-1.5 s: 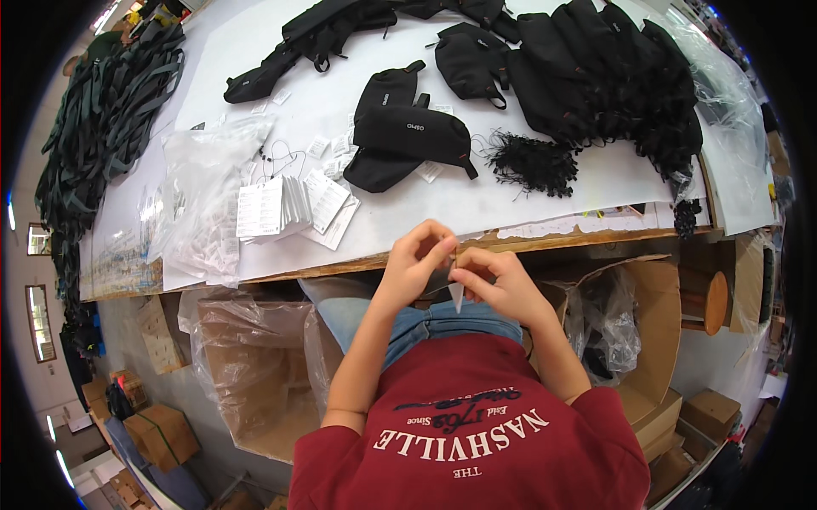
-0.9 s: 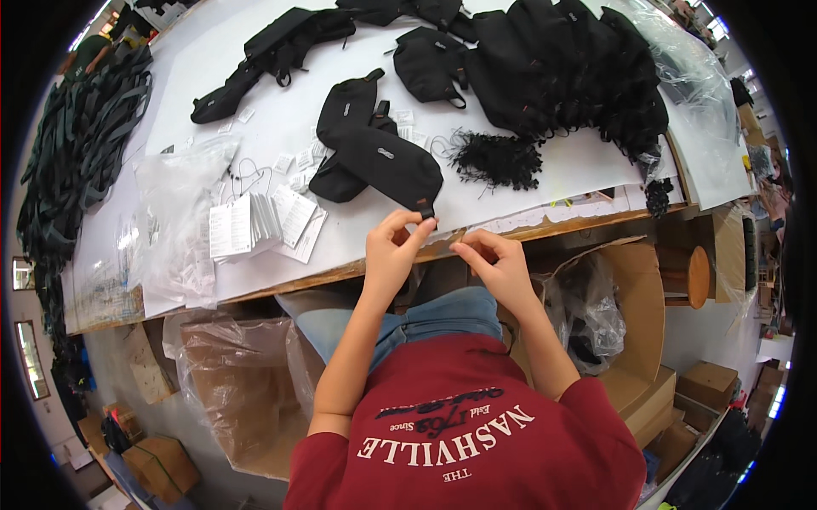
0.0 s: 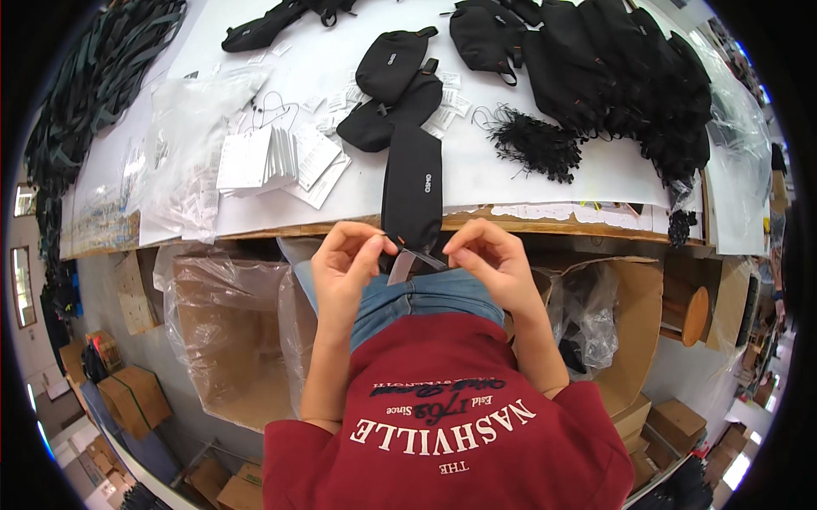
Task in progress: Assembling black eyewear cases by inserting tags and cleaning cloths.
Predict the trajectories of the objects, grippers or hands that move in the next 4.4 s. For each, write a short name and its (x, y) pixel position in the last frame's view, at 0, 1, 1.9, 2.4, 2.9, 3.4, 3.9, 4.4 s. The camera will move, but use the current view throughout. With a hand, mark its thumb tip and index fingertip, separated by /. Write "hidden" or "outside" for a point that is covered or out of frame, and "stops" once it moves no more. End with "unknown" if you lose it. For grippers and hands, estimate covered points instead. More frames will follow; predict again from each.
black zippered eyewear case: (414, 187) (422, 201) (418, 197) (428, 194) (426, 223) (417, 232) (406, 228) (402, 234)
black and white hang tag with string: (401, 266) hidden hidden (466, 279) hidden hidden hidden hidden
left hand: (379, 239)/(377, 232) (438, 286)/(433, 281) (449, 293)/(445, 286) (442, 254)/(451, 235) (418, 249)/(424, 232) (410, 251)/(422, 240) (406, 250)/(411, 232) (396, 251)/(401, 240)
right hand: (453, 254)/(448, 246) (457, 263)/(455, 246) (437, 240)/(438, 234) (459, 226)/(463, 221) (469, 227)/(472, 226) (452, 237)/(456, 233) (441, 241)/(445, 237) (439, 243)/(441, 232)

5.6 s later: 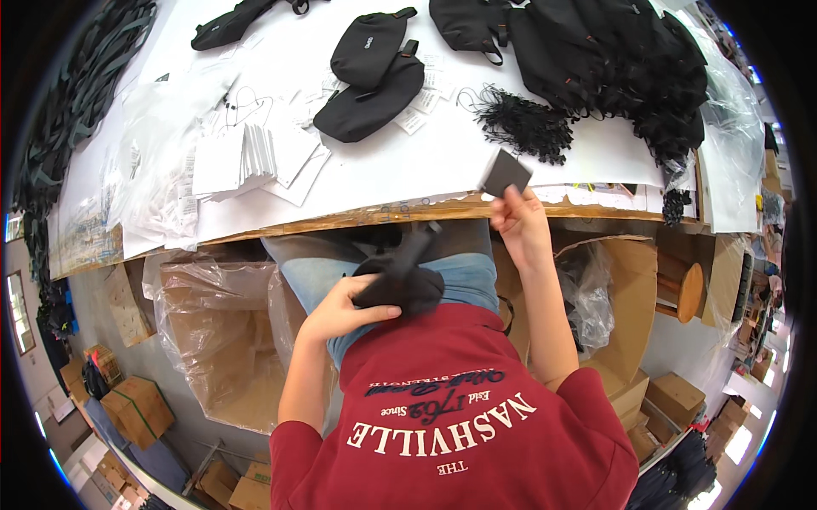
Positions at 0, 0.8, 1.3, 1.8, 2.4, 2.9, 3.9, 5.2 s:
black zippered eyewear case: (402, 278) (415, 264) (424, 274) (428, 275) (426, 267) (437, 279) (445, 273) (474, 208)
small dark square cleaning cloth packet: (506, 175) (494, 173) (488, 190) (486, 190) (451, 221) (435, 259) hidden hidden
left hand: (396, 312)/(396, 300) (401, 277)/(392, 261) (413, 288)/(407, 274) (420, 291)/(413, 277) (402, 283)/(403, 269) (418, 284)/(420, 276) (426, 280)/(426, 275) (475, 197)/(478, 177)
right hand: (514, 186)/(502, 187) (509, 168)/(507, 183) (499, 176)/(484, 190) (492, 178)/(490, 193) (463, 220)/(473, 215) (448, 270)/(453, 262) (481, 242)/(474, 247) (502, 235)/(517, 228)

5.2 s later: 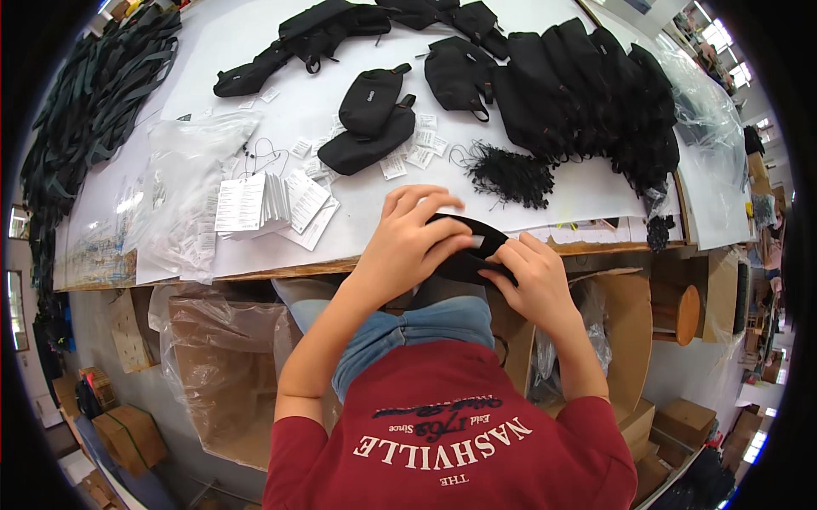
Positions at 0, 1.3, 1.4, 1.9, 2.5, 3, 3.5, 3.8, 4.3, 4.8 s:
black zippered eyewear case: (462, 250) (433, 277) (436, 278) (381, 243) (410, 239) (422, 278) (621, 30) (601, 43) (597, 41) (600, 52)
left hand: (462, 240)/(464, 223) (445, 293)/(445, 260) (444, 292)/(446, 264) (371, 238)/(388, 231) (382, 243)/(404, 231) (375, 285)/(372, 258) (382, 310)/(391, 311) (382, 309)/(392, 310) (388, 310)/(398, 311) (263, 224)/(262, 221)
right hand: (489, 273)/(501, 266) (457, 223)/(451, 202) (458, 220)/(460, 200) (429, 311)/(430, 301) (447, 293)/(434, 251) (474, 275)/(471, 245) (634, 60)/(649, 55) (612, 72)/(623, 57) (604, 68)/(613, 47) (601, 79)/(606, 55)

